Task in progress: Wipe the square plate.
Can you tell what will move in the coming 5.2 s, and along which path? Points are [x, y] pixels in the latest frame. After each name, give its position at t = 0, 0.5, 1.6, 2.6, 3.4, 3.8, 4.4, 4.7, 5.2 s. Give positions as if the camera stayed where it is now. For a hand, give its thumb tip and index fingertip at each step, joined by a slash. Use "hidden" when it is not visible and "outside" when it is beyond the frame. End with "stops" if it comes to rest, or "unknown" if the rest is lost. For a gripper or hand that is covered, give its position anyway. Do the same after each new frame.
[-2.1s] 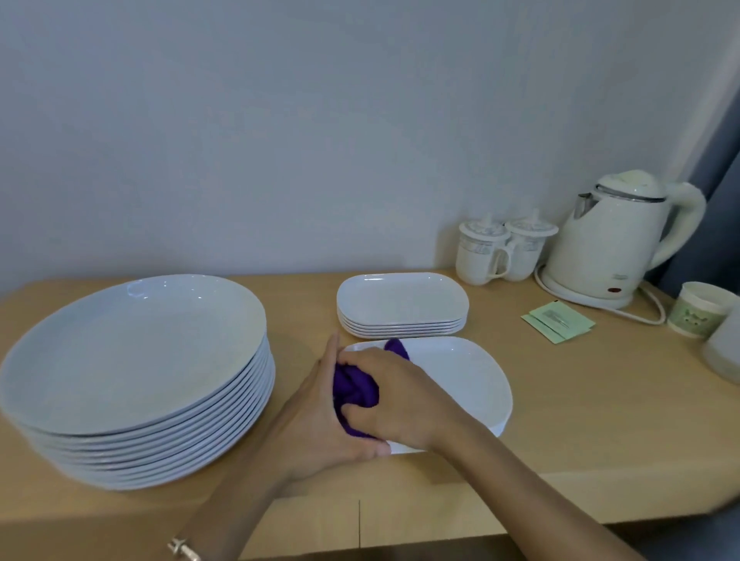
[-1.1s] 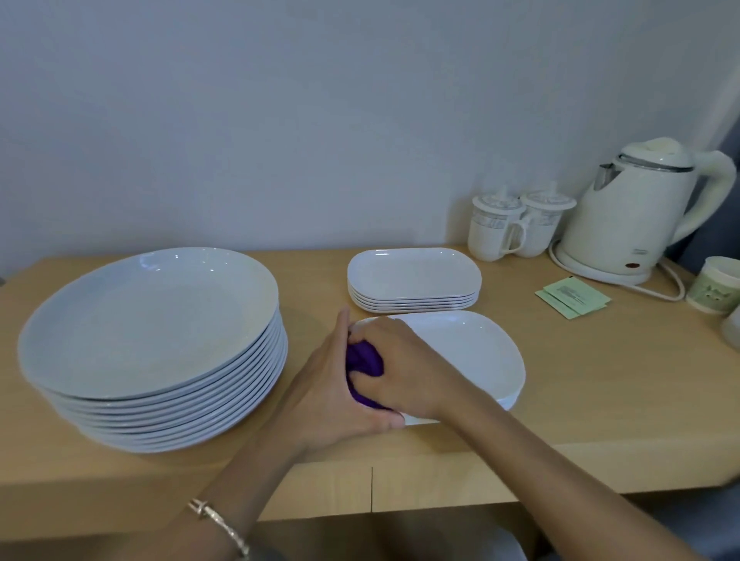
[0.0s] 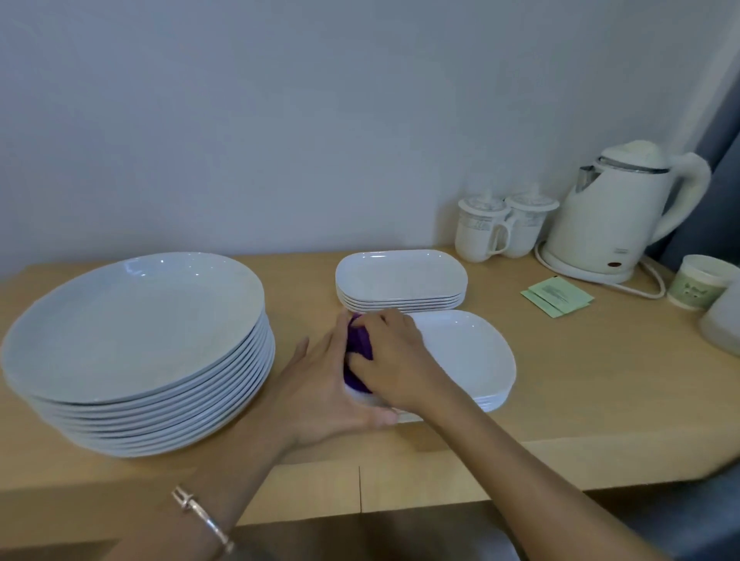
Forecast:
purple cloth: [358, 349] [439, 341] [424, 384] [419, 351] [442, 324] [453, 316] [458, 287] [417, 289] [449, 273]
white rounded square plate: [434, 360] [426, 359] [432, 357] [429, 336] [414, 340] [420, 336] [424, 331] [418, 336] [431, 337]
left hand: [399, 417]/[366, 306] [397, 413]/[361, 317] [407, 412]/[367, 307] [358, 307]/[344, 294] [378, 323]/[367, 291] [378, 323]/[380, 290] [379, 320]/[380, 287] [377, 325]/[371, 290] [378, 325]/[357, 278]
right hand: [354, 349]/[356, 326] [431, 338]/[427, 313] [414, 396]/[392, 367] [406, 355]/[393, 321] [433, 325]/[426, 301] [434, 320]/[434, 297] [444, 285]/[443, 265] [403, 290]/[402, 277] [439, 269]/[441, 262]

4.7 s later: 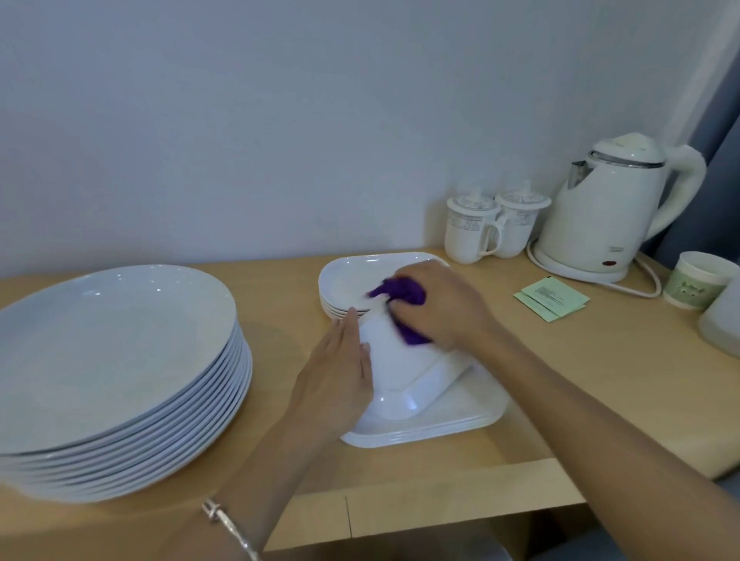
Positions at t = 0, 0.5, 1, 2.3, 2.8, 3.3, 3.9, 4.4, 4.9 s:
purple cloth: [405, 297] [438, 278] [461, 315] [441, 333] [430, 345] [447, 321] [436, 285] [462, 328] [436, 357]
white rounded square plate: [407, 348] [420, 350] [415, 355] [392, 348] [401, 353] [399, 347] [409, 350] [409, 351] [398, 349]
left hand: [363, 338]/[356, 300] [364, 339]/[340, 288] [354, 339]/[345, 288] [393, 342]/[398, 315] [450, 383]/[384, 346] [424, 384]/[369, 295] [423, 379]/[360, 336] [425, 372]/[367, 283] [431, 385]/[372, 295]
right hand: [390, 299]/[389, 285] [428, 274]/[430, 267] [446, 317]/[454, 286] [428, 343]/[415, 311] [412, 349]/[408, 315] [434, 322]/[438, 292] [429, 285]/[431, 274] [446, 336]/[446, 300] [424, 372]/[417, 329]

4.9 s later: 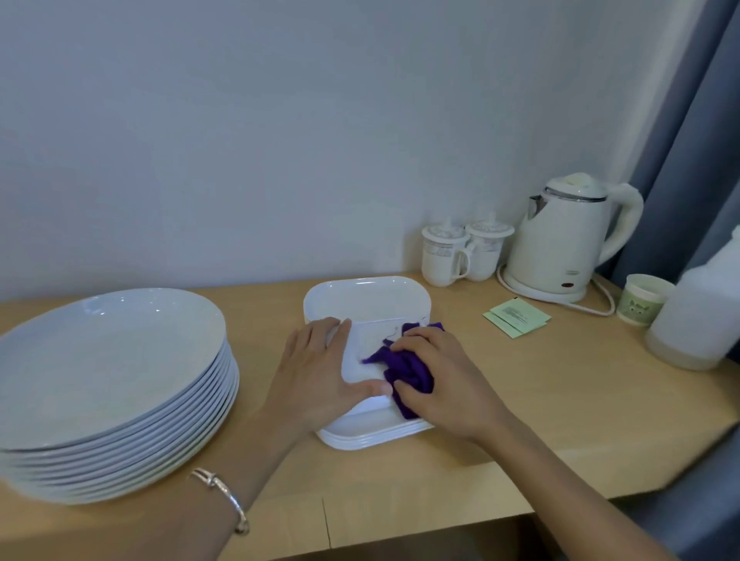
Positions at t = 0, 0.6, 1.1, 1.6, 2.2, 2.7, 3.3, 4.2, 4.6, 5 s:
purple cloth: [406, 368] [402, 370] [398, 376] [398, 377] [385, 377] [412, 371] [413, 378] [324, 375] [411, 362] [369, 397]
white rounded square plate: [372, 362] [369, 317] [372, 296] [365, 298] stops
white rounded square plate: [373, 425] [373, 425] [373, 425] [373, 425] [365, 398] [339, 398] [346, 397] [368, 393] [364, 393] [376, 393]
left hand: [396, 390]/[350, 314] [374, 281]/[345, 277] [360, 301]/[367, 292] [369, 326]/[369, 305] [371, 444]/[344, 357] [372, 446]/[346, 361] [374, 452]/[341, 370] [377, 451]/[331, 345] [375, 445]/[342, 357] [373, 449]/[338, 356]
right hand: [395, 382]/[389, 344] [398, 392]/[385, 362] [388, 387]/[379, 356] [385, 388]/[376, 357] [368, 378]/[371, 358] [400, 382]/[396, 352] [405, 393]/[397, 375] [311, 393]/[317, 379] [406, 367]/[409, 351] [367, 419]/[369, 407]

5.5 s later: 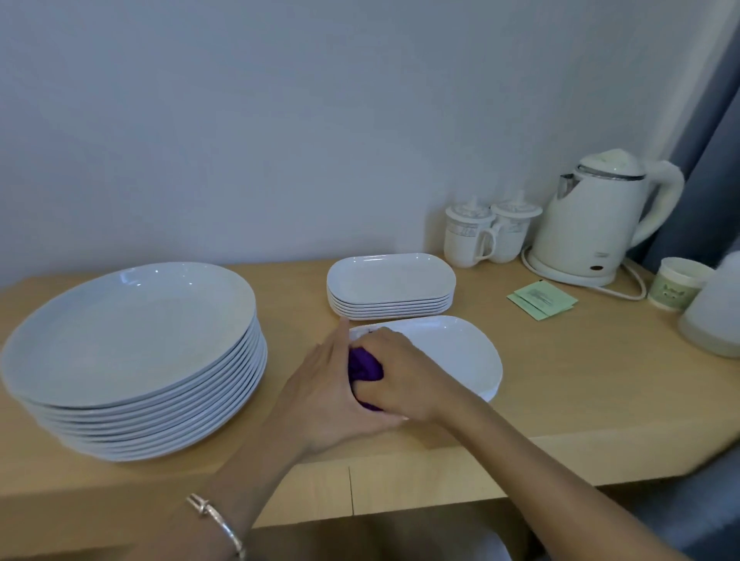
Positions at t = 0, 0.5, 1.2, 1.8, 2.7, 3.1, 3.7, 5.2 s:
purple cloth: [364, 368] [480, 302] [450, 338] [456, 313] [421, 345] [421, 291] [404, 317] [441, 317]
white rounded square plate: [425, 361] [418, 360] [406, 351] [405, 340] [407, 343] [409, 340] [406, 346] [386, 325]
left hand: [405, 414]/[361, 318] [408, 397]/[374, 336] [364, 318]/[353, 308] [368, 329]/[344, 299] [369, 334]/[359, 318] [372, 332]/[361, 310] [371, 332]/[361, 309] [425, 407]/[406, 421]
right hand: [351, 386]/[351, 373] [473, 309]/[469, 294] [443, 346]/[445, 332] [447, 315]/[445, 302] [409, 354]/[402, 319] [411, 290]/[411, 270] [395, 322]/[385, 296] [430, 322]/[428, 290]

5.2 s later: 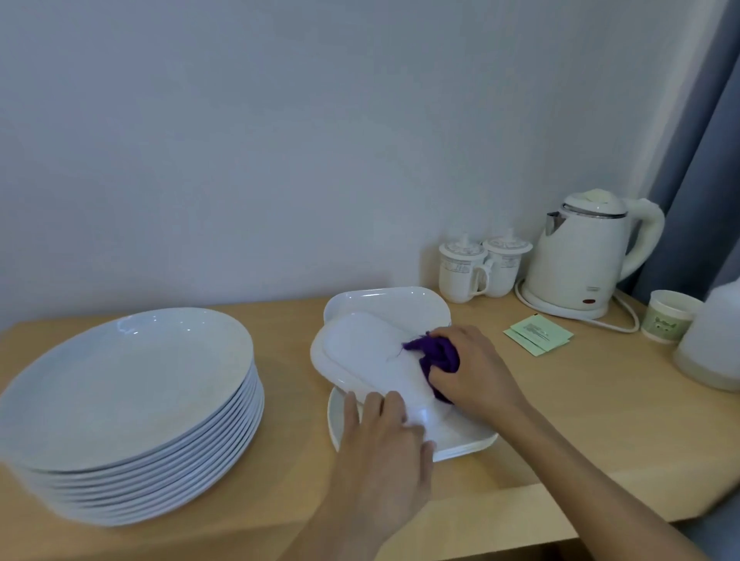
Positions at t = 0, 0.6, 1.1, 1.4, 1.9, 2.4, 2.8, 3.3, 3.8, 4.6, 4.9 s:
purple cloth: [438, 357] [452, 357] [440, 380] [461, 365] [433, 393] [412, 361] [409, 353] [450, 354] [452, 384] [423, 404] [404, 408]
white rounded square plate: [384, 367] [400, 377] [400, 389] [409, 389] [406, 392] [398, 403] [407, 406] [408, 401] [399, 396] [376, 384] [401, 311]
left hand: [426, 454]/[408, 469] [408, 397]/[366, 318] [380, 380]/[365, 362] [382, 384]/[364, 357] [385, 381]/[371, 347] [370, 396]/[353, 352] [373, 388]/[355, 350] [368, 385]/[355, 349] [363, 388]/[359, 353] [380, 349]/[359, 326] [385, 294]/[374, 276]
right hand: [428, 363]/[425, 330] [444, 370]/[430, 335] [424, 384]/[427, 346] [444, 370]/[444, 337] [418, 408]/[421, 358] [401, 366]/[403, 342] [398, 353]/[403, 338] [437, 359]/[435, 340] [434, 393]/[433, 361] [412, 422]/[411, 380] [392, 417]/[387, 380]

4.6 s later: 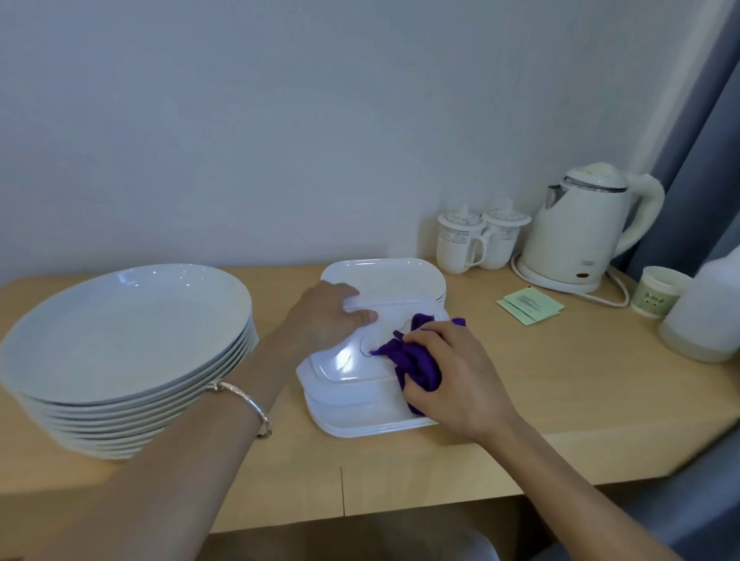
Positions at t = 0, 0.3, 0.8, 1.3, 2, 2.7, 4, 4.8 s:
purple cloth: [415, 362] [397, 366] [394, 366] [394, 365] [333, 377] [365, 387] [398, 377] [419, 343]
white rounded square plate: [370, 344] [397, 272] [391, 277] [383, 280] stops
white rounded square plate: [376, 407] [376, 407] [376, 407] [376, 407] [392, 375] [392, 377] [395, 372] [398, 368]
left hand: [375, 310]/[355, 289] [383, 256]/[372, 237] [383, 291]/[389, 277] [376, 304]/[375, 277] [369, 445]/[319, 320] [375, 440]/[316, 321] [378, 430]/[340, 333] [381, 429]/[365, 349]
right hand: [403, 378]/[404, 339] [384, 373]/[381, 340] [380, 373]/[379, 344] [379, 372]/[378, 341] [315, 403]/[309, 381] [357, 405]/[363, 393] [392, 396]/[398, 387] [414, 350]/[421, 330]

